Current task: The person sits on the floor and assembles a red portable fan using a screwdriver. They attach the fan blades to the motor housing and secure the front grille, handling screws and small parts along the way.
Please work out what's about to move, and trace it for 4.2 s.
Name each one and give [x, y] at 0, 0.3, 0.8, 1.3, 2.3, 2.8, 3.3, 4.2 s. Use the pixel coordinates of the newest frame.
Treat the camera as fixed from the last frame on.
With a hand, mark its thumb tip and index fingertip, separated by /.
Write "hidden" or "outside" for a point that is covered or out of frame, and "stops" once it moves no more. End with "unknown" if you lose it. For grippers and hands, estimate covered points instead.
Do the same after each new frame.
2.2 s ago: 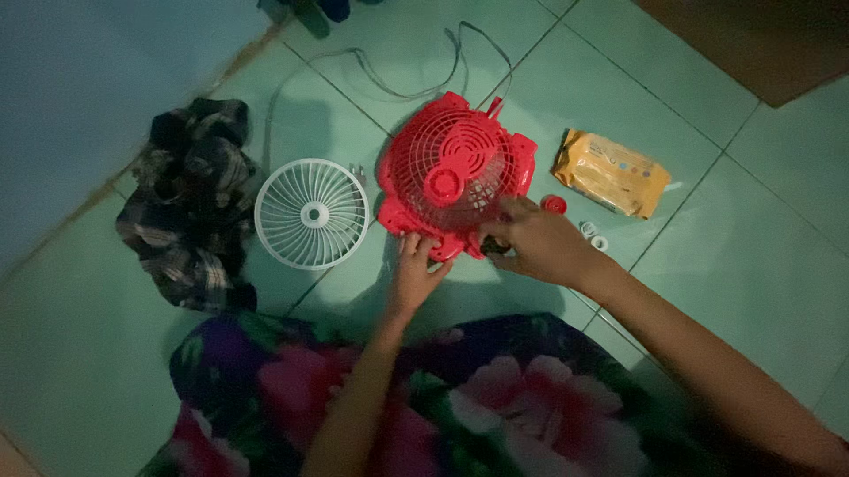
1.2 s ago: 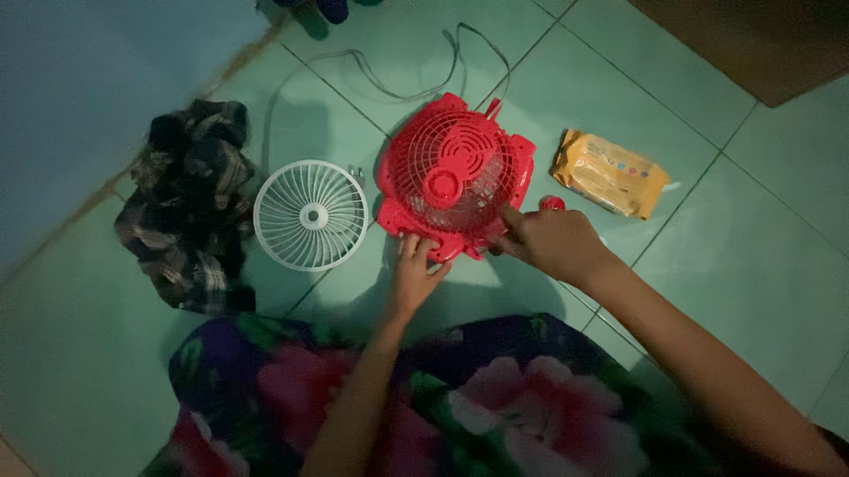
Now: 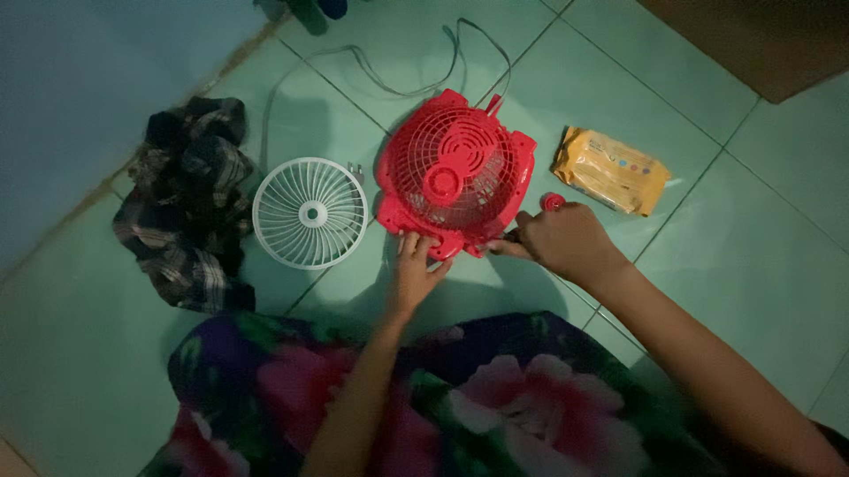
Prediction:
right hand: [500, 256]/[544, 239] [509, 255]/[495, 234] [497, 257]/[517, 239] [485, 252]/[502, 214] [488, 260]/[496, 239] [489, 259]/[502, 230] [490, 244]/[517, 226] [499, 250]/[509, 216]

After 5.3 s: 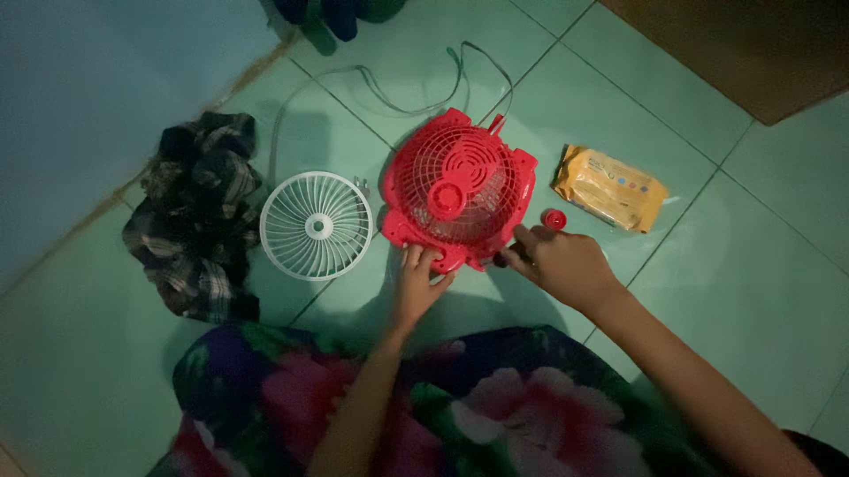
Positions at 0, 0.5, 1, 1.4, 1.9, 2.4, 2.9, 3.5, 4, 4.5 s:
right hand: [504, 259]/[523, 241] [505, 266]/[534, 253] [491, 264]/[518, 246] [504, 264]/[519, 242] [505, 270]/[515, 247] [503, 264]/[516, 246] [495, 262]/[510, 240] [502, 262]/[528, 243] [491, 257]/[512, 235] [482, 264]/[503, 231]

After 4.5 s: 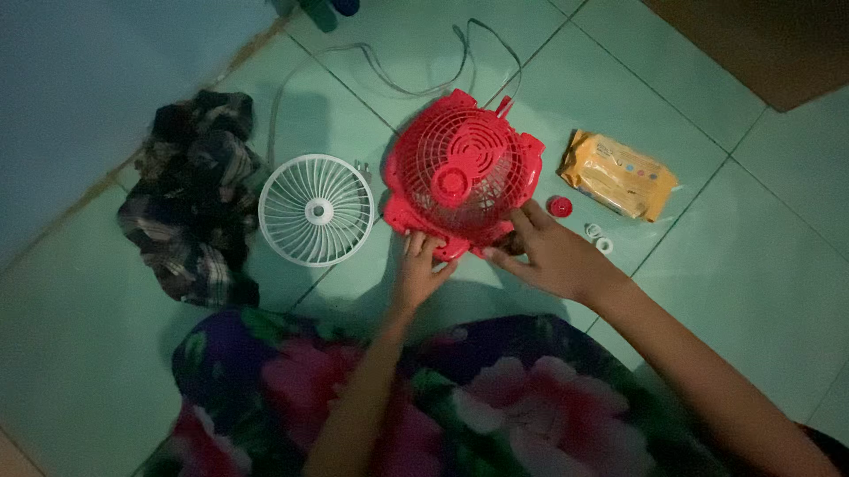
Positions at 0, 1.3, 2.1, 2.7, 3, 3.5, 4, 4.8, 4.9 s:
right hand: [487, 251]/[509, 217] [508, 262]/[508, 221] [504, 246]/[525, 225] [501, 255]/[523, 234] [508, 255]/[517, 233] [498, 264]/[494, 237] [495, 263]/[529, 239] [500, 258]/[500, 230] [501, 256]/[502, 230]

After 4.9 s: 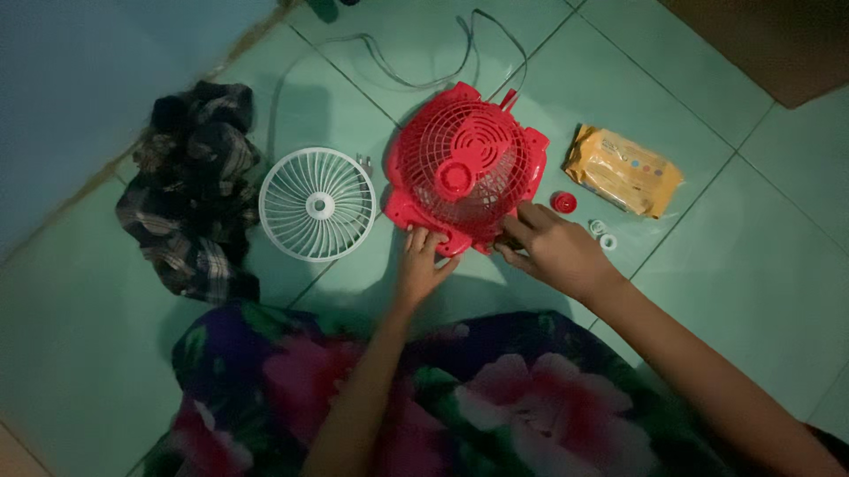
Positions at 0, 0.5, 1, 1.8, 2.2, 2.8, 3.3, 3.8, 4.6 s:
black and yellow screwdriver: [508, 241] [525, 230] [566, 235] [565, 239] [561, 239] [533, 232] [526, 231] [505, 238] [507, 219]
left hand: [459, 256]/[444, 237] [458, 255]/[437, 225] [482, 251]/[481, 249] [479, 253]/[474, 248] [483, 250]/[481, 239] [464, 275]/[455, 269] [469, 276]/[458, 276] [490, 254]/[486, 238] [504, 242]/[488, 223]
right hand: [502, 252]/[503, 226] [518, 245]/[525, 219] [556, 241]/[570, 220] [555, 246]/[567, 229] [551, 247]/[563, 226] [523, 246]/[532, 226] [515, 242]/[527, 222] [512, 259]/[491, 235] [501, 228]/[535, 214]

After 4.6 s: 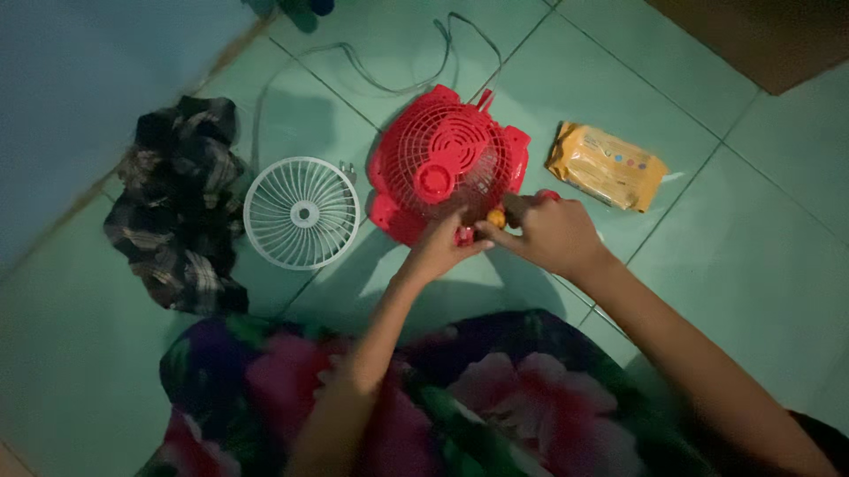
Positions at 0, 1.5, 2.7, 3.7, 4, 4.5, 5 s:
left hand: [488, 247]/[472, 228] [496, 252]/[484, 219] [494, 250]/[481, 229] [483, 254]/[469, 236] [492, 255]/[487, 240] [479, 258]/[470, 237] [488, 253]/[488, 221]
right hand: [483, 233]/[516, 217] [486, 247]/[490, 215] [486, 251]/[492, 217] [490, 255]/[500, 223] [483, 250]/[489, 221] stops

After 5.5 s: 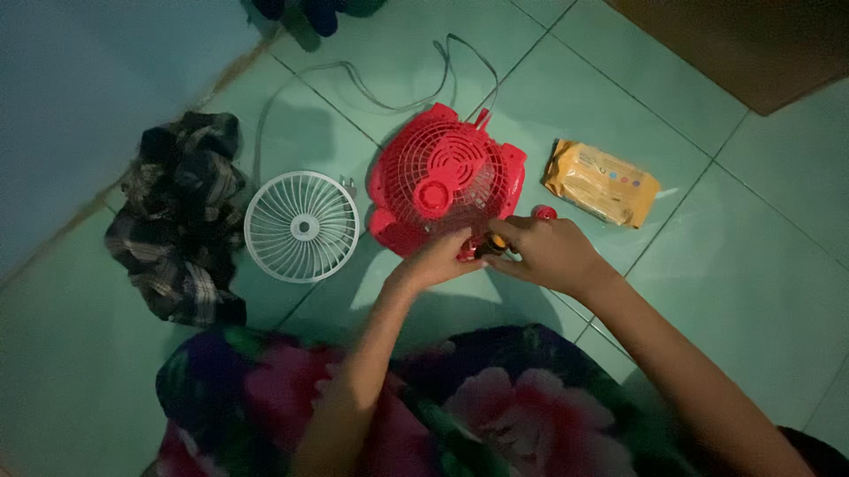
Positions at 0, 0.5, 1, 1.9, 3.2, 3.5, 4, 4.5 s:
black and yellow screwdriver: [490, 244] [487, 245] [490, 245] [498, 247] [515, 248] [520, 249] [521, 246] [492, 246]
left hand: [486, 265]/[483, 241] [486, 266]/[478, 250] [483, 273]/[463, 233] [465, 273]/[476, 270] [454, 272]/[448, 268] [453, 270]/[446, 264] [435, 276]/[423, 272] [442, 281]/[449, 270]
right hand: [488, 263]/[492, 233] [484, 263]/[484, 229] [489, 263]/[493, 229] [478, 262]/[486, 222] [508, 264]/[515, 246] [511, 264]/[518, 249] [515, 261]/[525, 247] [480, 261]/[485, 245]

